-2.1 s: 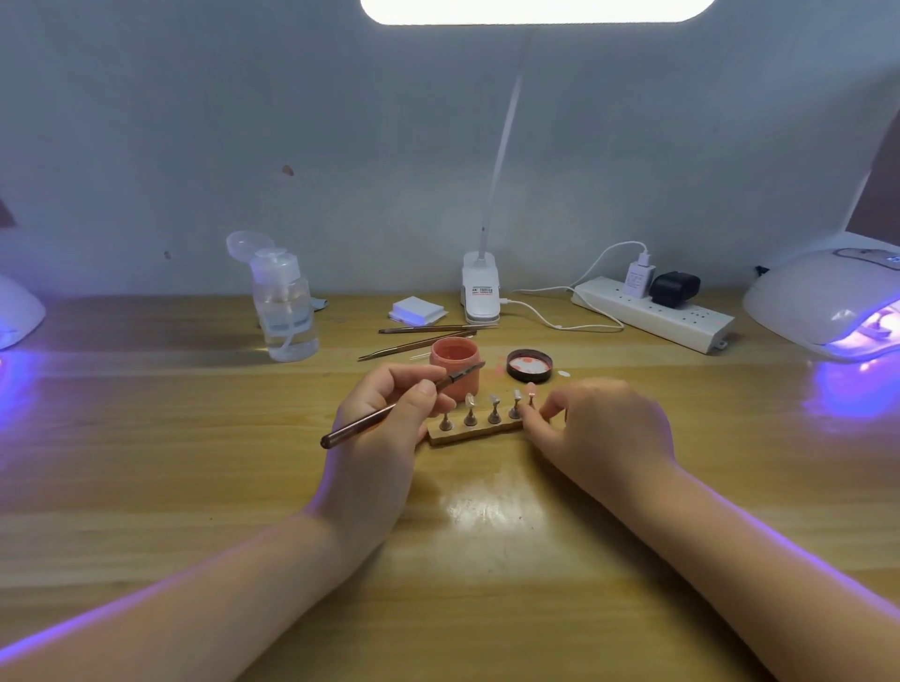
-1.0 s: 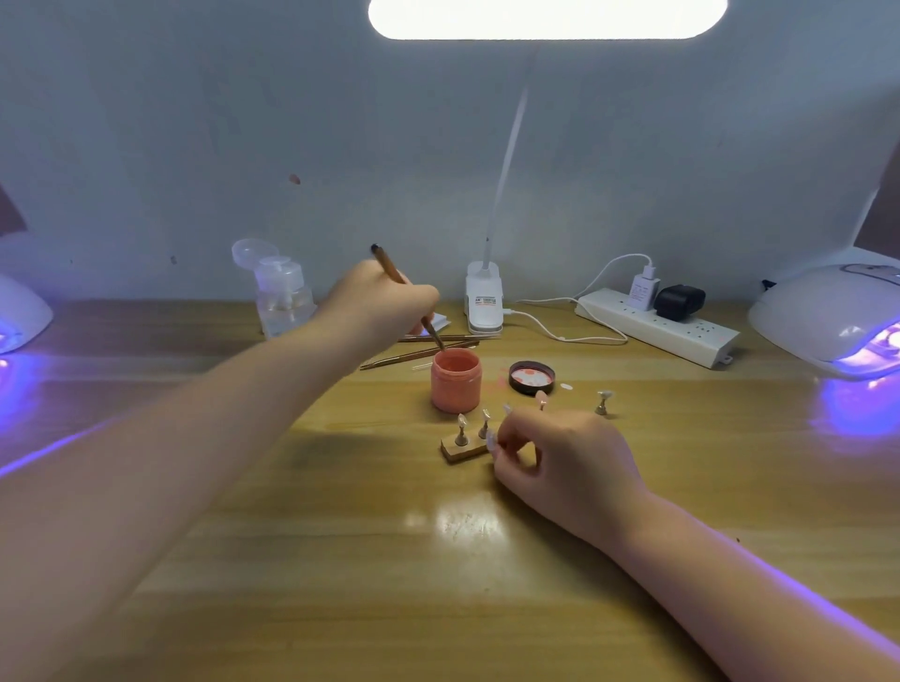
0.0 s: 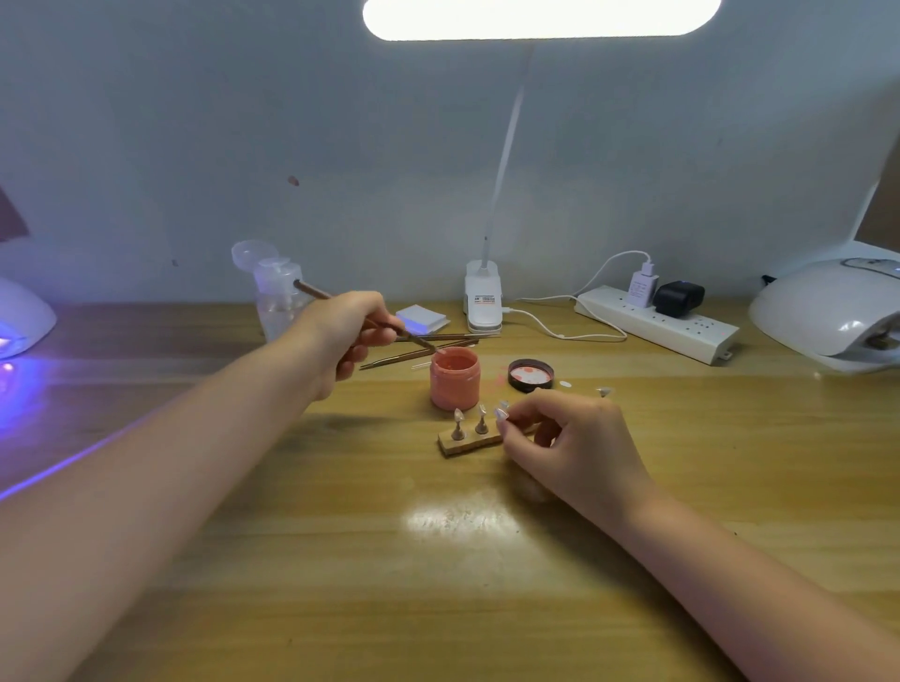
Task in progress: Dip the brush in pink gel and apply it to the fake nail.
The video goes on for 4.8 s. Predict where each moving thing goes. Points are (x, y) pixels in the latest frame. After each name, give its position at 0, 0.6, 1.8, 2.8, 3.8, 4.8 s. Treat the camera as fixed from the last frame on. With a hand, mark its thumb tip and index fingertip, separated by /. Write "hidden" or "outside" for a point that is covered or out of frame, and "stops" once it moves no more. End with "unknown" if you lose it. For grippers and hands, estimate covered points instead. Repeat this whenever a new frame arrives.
rose-gold nail brush: (370, 319) (389, 391) (419, 440) (409, 441) (405, 430) (399, 304)
fake nail on small metal stand: (503, 418) (509, 401) stops
left hand: (385, 323)/(406, 330) (411, 378)/(432, 368) (451, 420)/(470, 402) (440, 414)/(463, 407) (443, 408)/(461, 406) (410, 310)/(429, 324)
right hand: (503, 428)/(502, 425) (509, 411)/(508, 410) (510, 407)/(510, 402) (508, 407)/(504, 400) (509, 407)/(507, 404) (507, 409)/(508, 408)

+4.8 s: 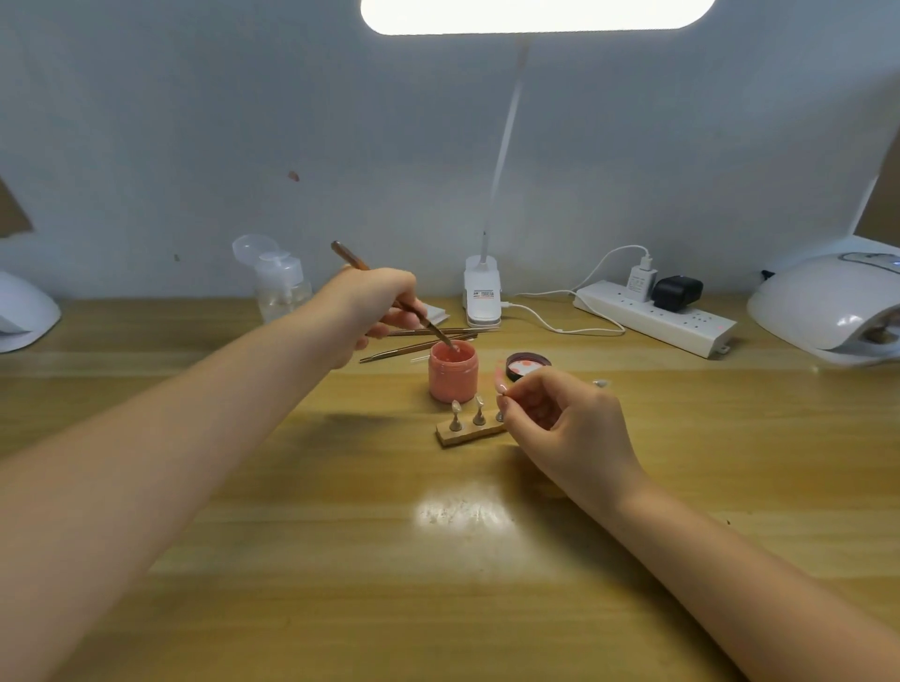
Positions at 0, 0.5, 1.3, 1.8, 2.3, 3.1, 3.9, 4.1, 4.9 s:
rose-gold nail brush: (397, 297) (354, 331) (421, 425) (406, 436) (416, 420) (402, 430) (424, 428) (409, 433) (413, 419)
left hand: (408, 303)/(427, 316) (371, 322)/(395, 329) (460, 408)/(473, 391) (449, 413)/(464, 412) (446, 405)/(463, 395) (439, 408)/(459, 407) (456, 411)/(471, 395) (450, 407)/(461, 403) (442, 403)/(463, 394)

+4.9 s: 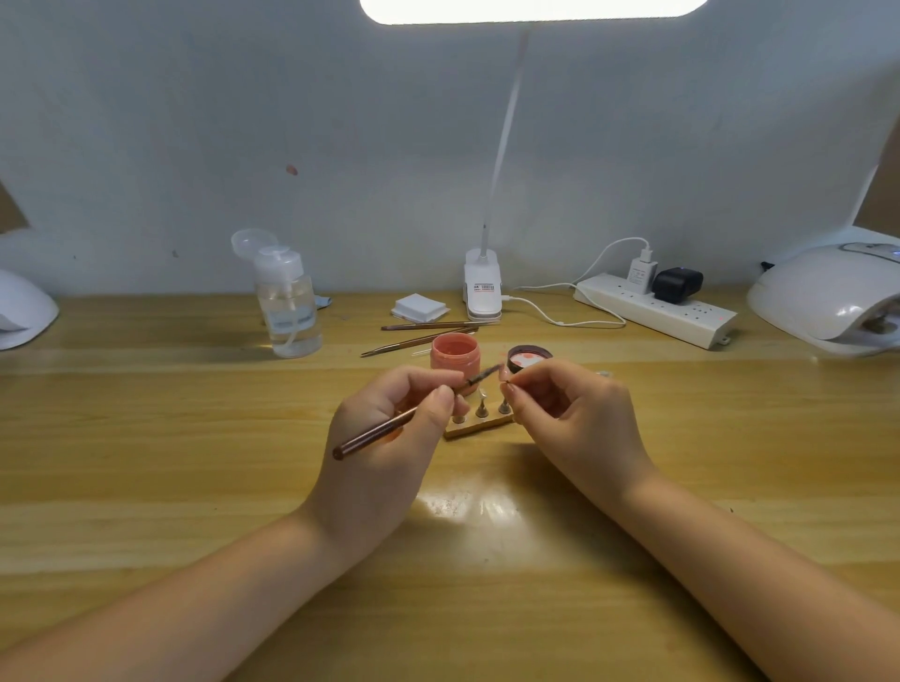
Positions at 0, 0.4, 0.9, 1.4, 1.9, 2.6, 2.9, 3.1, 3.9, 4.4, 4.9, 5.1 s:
rose-gold nail brush: (418, 411) (424, 427) (425, 418) (418, 425) (412, 422) (386, 399) (396, 406) (400, 406) (409, 404) (404, 283) (441, 307) (436, 305)
fake nail on small metal stand: (505, 377) (506, 377) (504, 375) (506, 373) (508, 374) (516, 389) (524, 385) (526, 388) hidden hidden hidden hidden
left hand: (447, 394)/(467, 385) (466, 403)/(478, 397) (461, 398)/(478, 387) (461, 399)/(472, 400) (444, 399)/(469, 399) (405, 380)/(432, 380) (415, 386)/(444, 388) (420, 388)/(453, 389) (432, 388)/(459, 387) (423, 279)/(429, 300) (454, 318)/(447, 324) (454, 314)/(448, 317)
right hand: (509, 390)/(506, 383) (507, 391)/(505, 383) (510, 385)/(509, 379) (512, 383)/(512, 378) (510, 387)/(508, 379) (513, 387)/(516, 391) (523, 385)/(524, 400) (519, 389)/(523, 401) (509, 397)/(508, 399) (502, 411)/(498, 407) stops

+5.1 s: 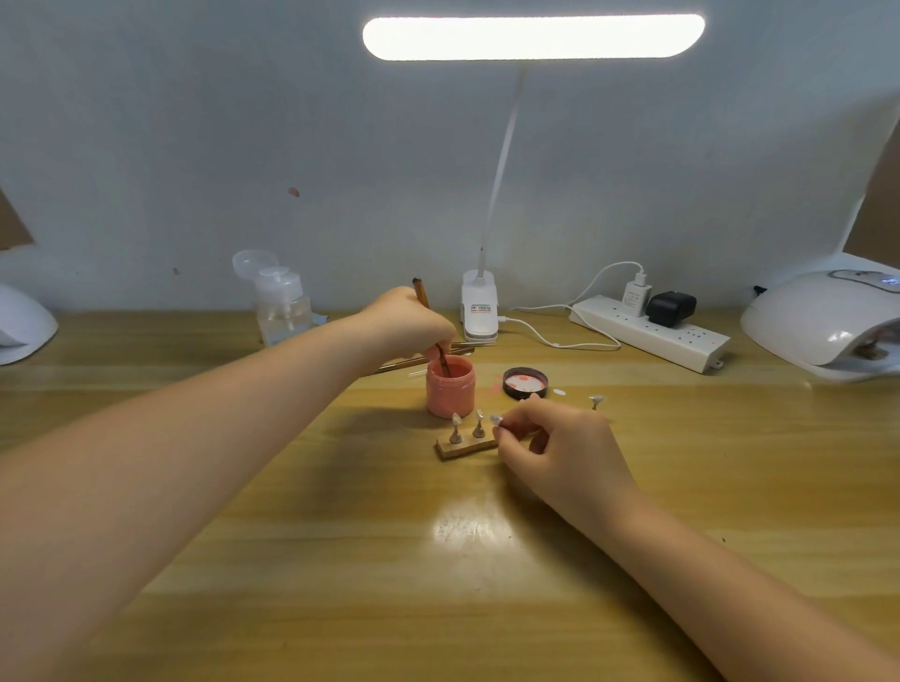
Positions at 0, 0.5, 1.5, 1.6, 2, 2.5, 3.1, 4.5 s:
rose-gold nail brush: (433, 328) (359, 327) (419, 434) (422, 441) (425, 439) (413, 454) (410, 456) (396, 305)
fake nail on small metal stand: (499, 423) (498, 422) (504, 398) stops
left hand: (450, 336)/(445, 339) (368, 331)/(394, 340) (449, 420)/(466, 400) (454, 423)/(468, 409) (457, 424)/(471, 406) (455, 431)/(466, 427) (448, 429)/(463, 430) (412, 299)/(421, 321)
right hand: (498, 432)/(492, 431) (496, 432)/(490, 429) (506, 412)/(505, 402) stops

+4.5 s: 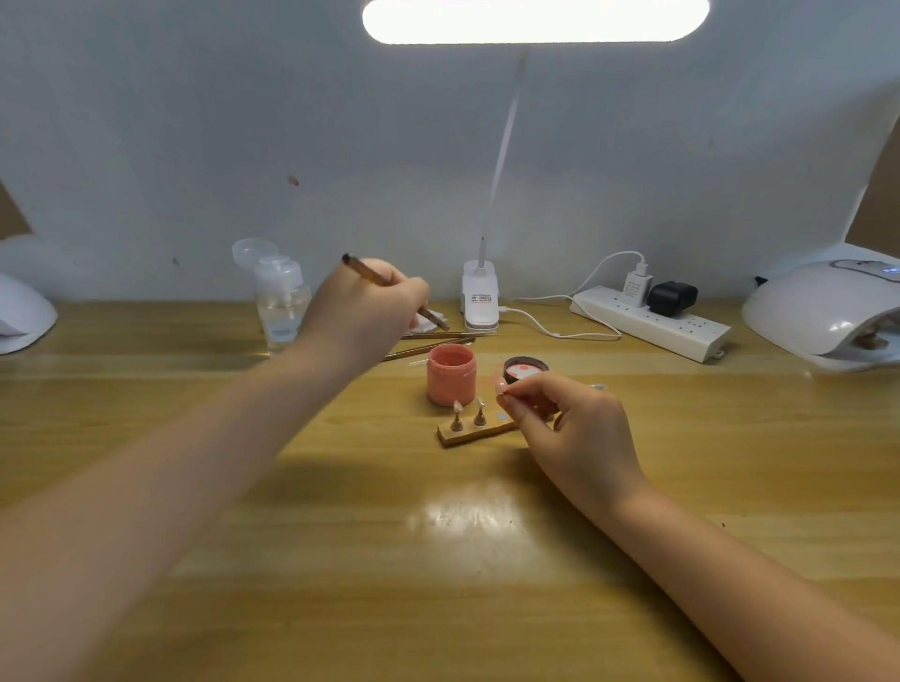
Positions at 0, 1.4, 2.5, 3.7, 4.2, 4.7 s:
rose-gold nail brush: (397, 293) (354, 314) (422, 440) (416, 426) (416, 415) (418, 441)
left hand: (412, 286)/(421, 308) (375, 307)/(388, 316) (462, 414)/(473, 410) (450, 407)/(463, 396) (449, 399)/(465, 379) (463, 419)/(473, 411)

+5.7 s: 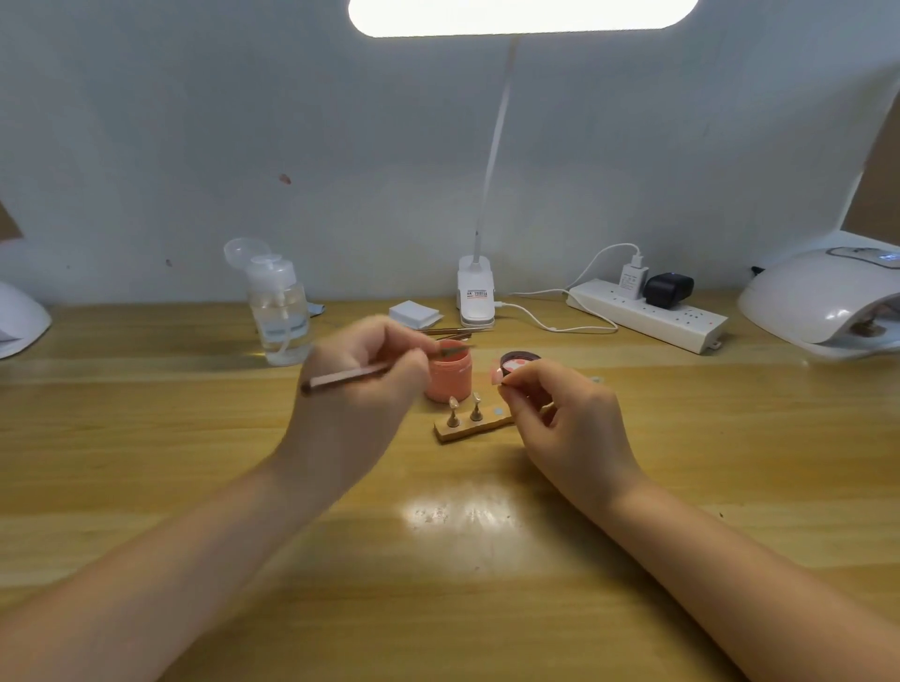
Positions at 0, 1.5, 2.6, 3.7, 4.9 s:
rose-gold nail brush: (382, 367) (400, 378) (433, 416) (433, 423) (425, 394)
fake nail on small metal stand: (498, 380) (510, 362) (511, 360) stops
left hand: (425, 356)/(445, 355) (431, 356)/(444, 336) (463, 393)/(473, 374) (463, 397)/(474, 380) (460, 377)/(479, 362)
right hand: (505, 391)/(501, 382) (518, 373)/(512, 359) stops

